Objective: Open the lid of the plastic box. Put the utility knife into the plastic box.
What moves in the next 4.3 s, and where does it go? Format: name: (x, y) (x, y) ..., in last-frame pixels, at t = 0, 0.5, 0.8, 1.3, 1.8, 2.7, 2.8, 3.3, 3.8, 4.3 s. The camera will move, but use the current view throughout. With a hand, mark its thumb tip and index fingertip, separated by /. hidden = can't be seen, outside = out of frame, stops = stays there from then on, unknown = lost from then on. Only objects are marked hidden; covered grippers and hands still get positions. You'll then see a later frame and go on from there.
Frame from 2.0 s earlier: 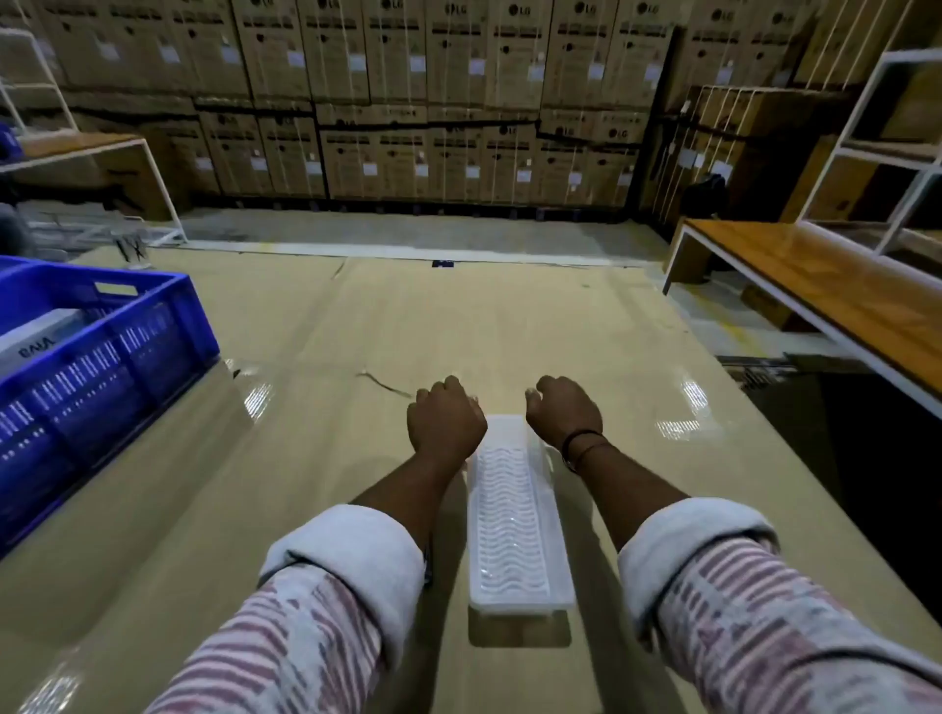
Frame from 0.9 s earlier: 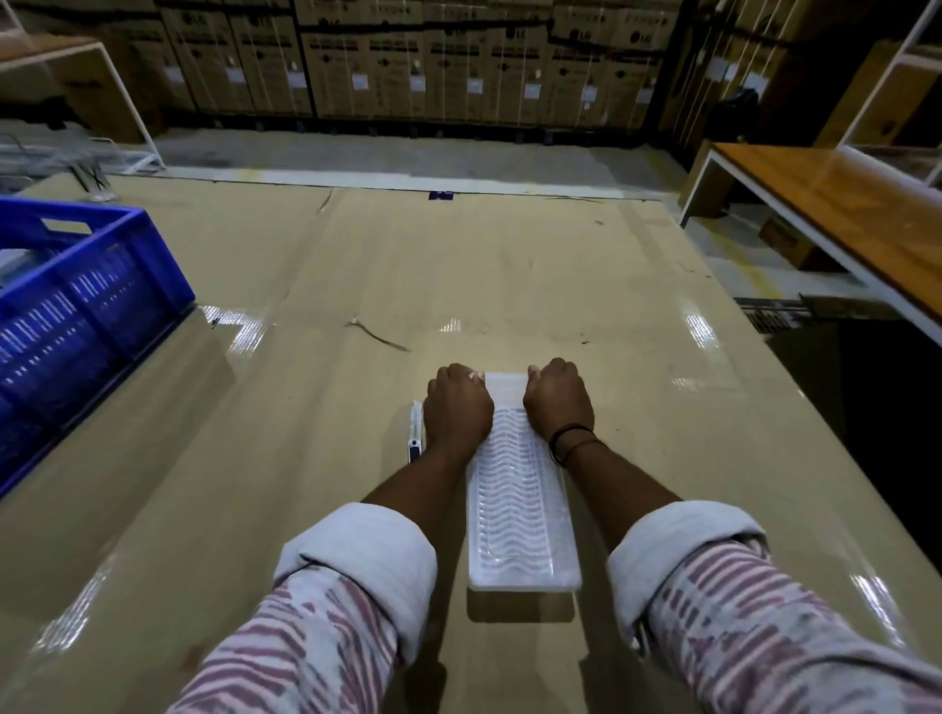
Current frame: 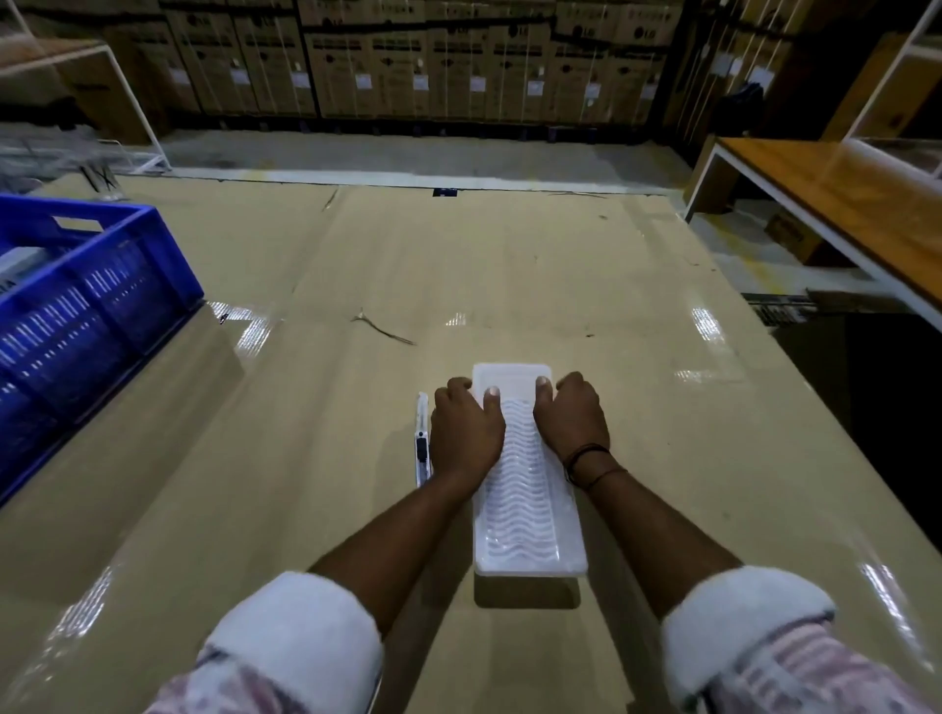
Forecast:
translucent plastic lid: (521, 459) (523, 458) (521, 463) (519, 466) (590, 464) (594, 497) stops
utility knife: (422, 445) (422, 445) (422, 445) (422, 445) (422, 445) (423, 455) (423, 454) (430, 436) (490, 400) (518, 383)
left hand: (491, 386)/(469, 384) (495, 419)/(482, 418) (466, 421)/(489, 434) (464, 416)/(490, 429) (483, 446)/(493, 443) (434, 479)/(397, 476) (428, 480)/(400, 483) (430, 465)/(422, 473) (489, 418)/(482, 431) (528, 479)/(513, 371)
right hand: (545, 377)/(559, 391) (545, 402)/(565, 416) (508, 441)/(545, 424) (463, 565)/(497, 491) (605, 492)/(607, 421) (576, 492)/(575, 450) (567, 488)/(565, 448) (499, 460)/(494, 427) (485, 365)/(484, 398) (507, 336)/(500, 364)

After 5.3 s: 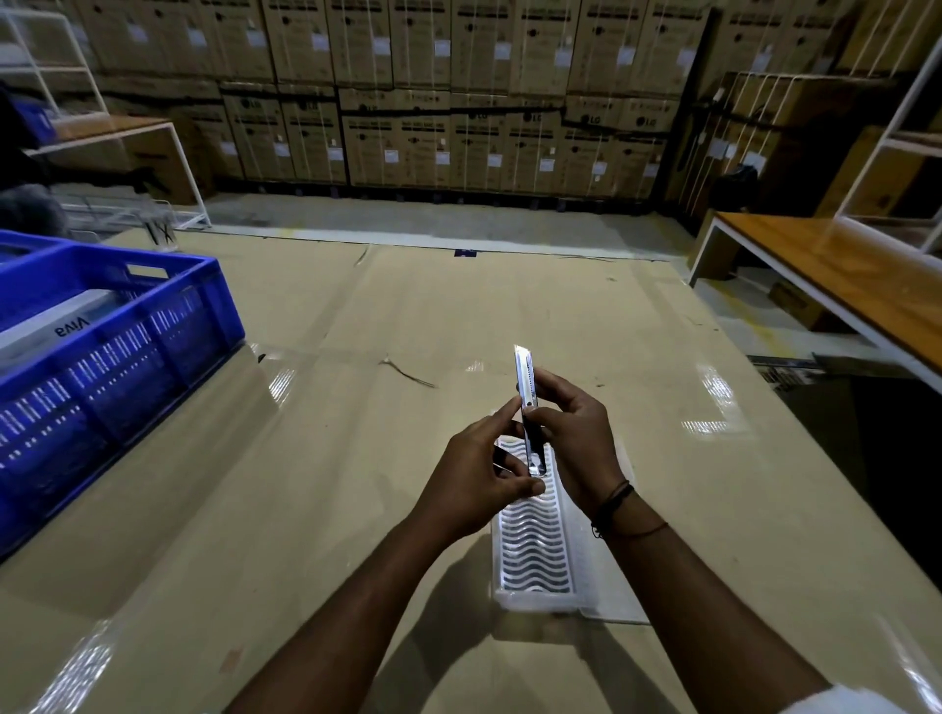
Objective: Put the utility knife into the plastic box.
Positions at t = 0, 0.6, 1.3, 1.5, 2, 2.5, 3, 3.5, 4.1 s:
utility knife: (530, 411) (531, 411) (538, 416) (537, 414) (537, 428) (528, 468) (523, 482) (525, 481) (527, 505)
left hand: (537, 484)/(527, 388) (534, 481)/(526, 382) (535, 481)/(534, 391) (532, 480)/(533, 390) (543, 495)/(538, 408) (503, 490)/(488, 444) (501, 496)/(489, 456) (505, 498)/(492, 462) (497, 497)/(485, 466)
right hand: (535, 419)/(526, 370) (538, 427)/(534, 373) (532, 428)/(545, 386) (536, 427)/(543, 388) (537, 441)/(543, 402) (523, 493)/(518, 466) (509, 504)/(513, 501) (517, 508)/(523, 485) (592, 541)/(651, 529)

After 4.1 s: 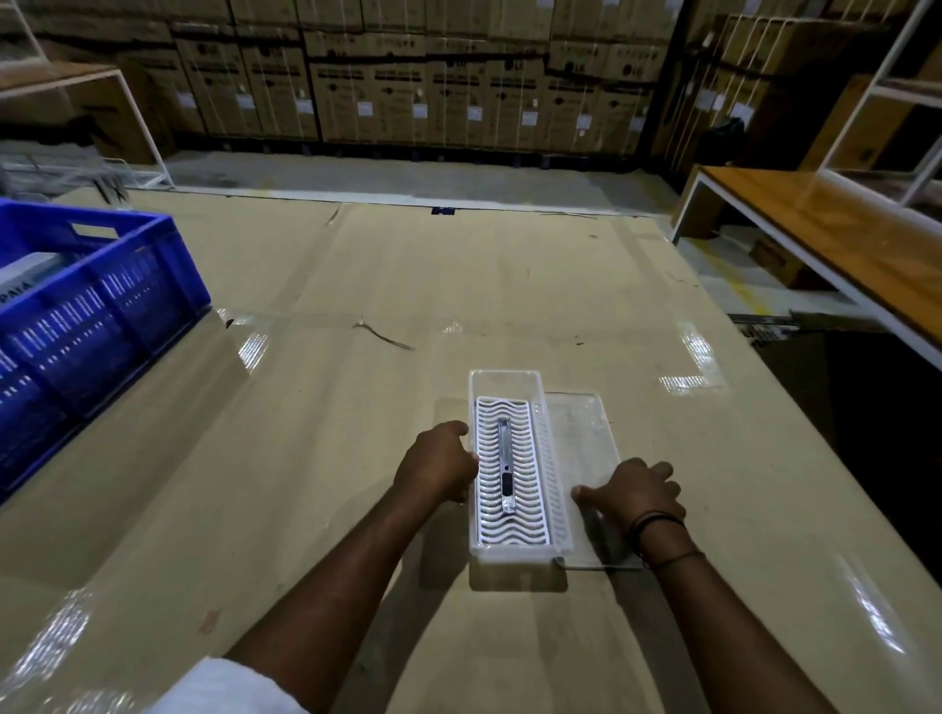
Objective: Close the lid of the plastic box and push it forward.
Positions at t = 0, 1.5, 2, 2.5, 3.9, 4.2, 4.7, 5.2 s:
translucent plastic lid: (587, 474) (509, 442) (501, 455) (500, 457) (509, 451) stops
left hand: (475, 456)/(463, 426) (467, 460)/(468, 429) (462, 462)/(480, 438) (476, 462)/(475, 476) (469, 408)/(464, 429) (470, 403)/(465, 419) (477, 405)/(470, 358) (481, 403)/(468, 360)
right hand: (569, 494)/(626, 482) (470, 456)/(509, 419) (474, 466)/(496, 426) (538, 456)/(540, 426) (551, 409)/(553, 419) (550, 404)/(550, 422) (535, 402)/(540, 366) (535, 400)/(539, 364)

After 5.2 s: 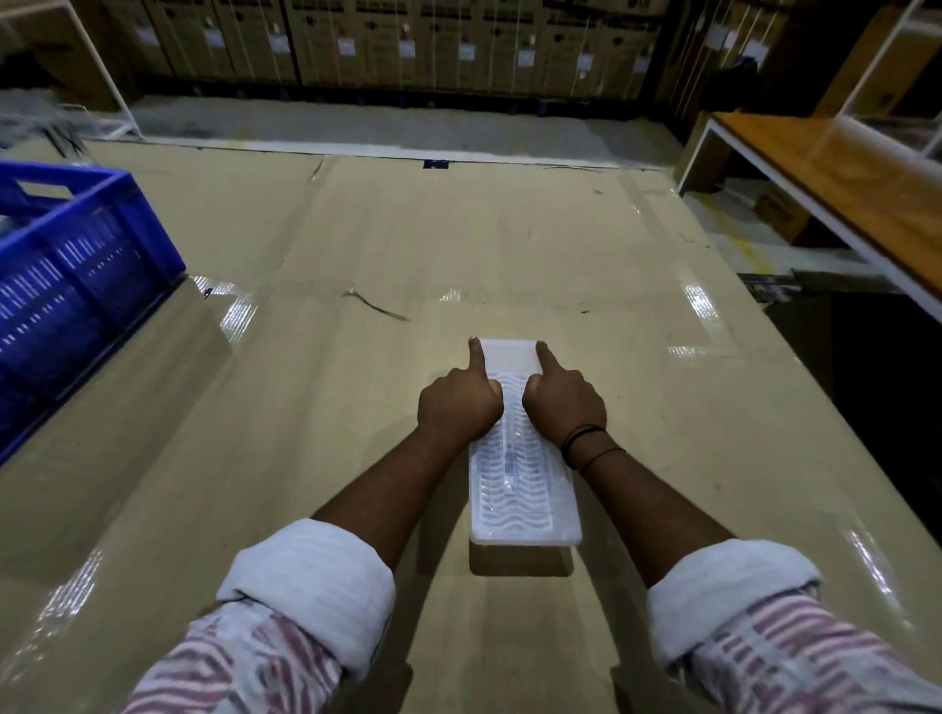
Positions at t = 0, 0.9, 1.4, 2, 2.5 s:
left hand: (483, 381)/(468, 334) (481, 383)/(467, 334) (479, 381)/(469, 336) (487, 376)/(477, 333) (479, 443)/(473, 375)
right hand: (541, 377)/(544, 337) (544, 388)/(548, 372) (547, 384)/(553, 359) (547, 378)/(554, 343) (557, 428)/(553, 388)

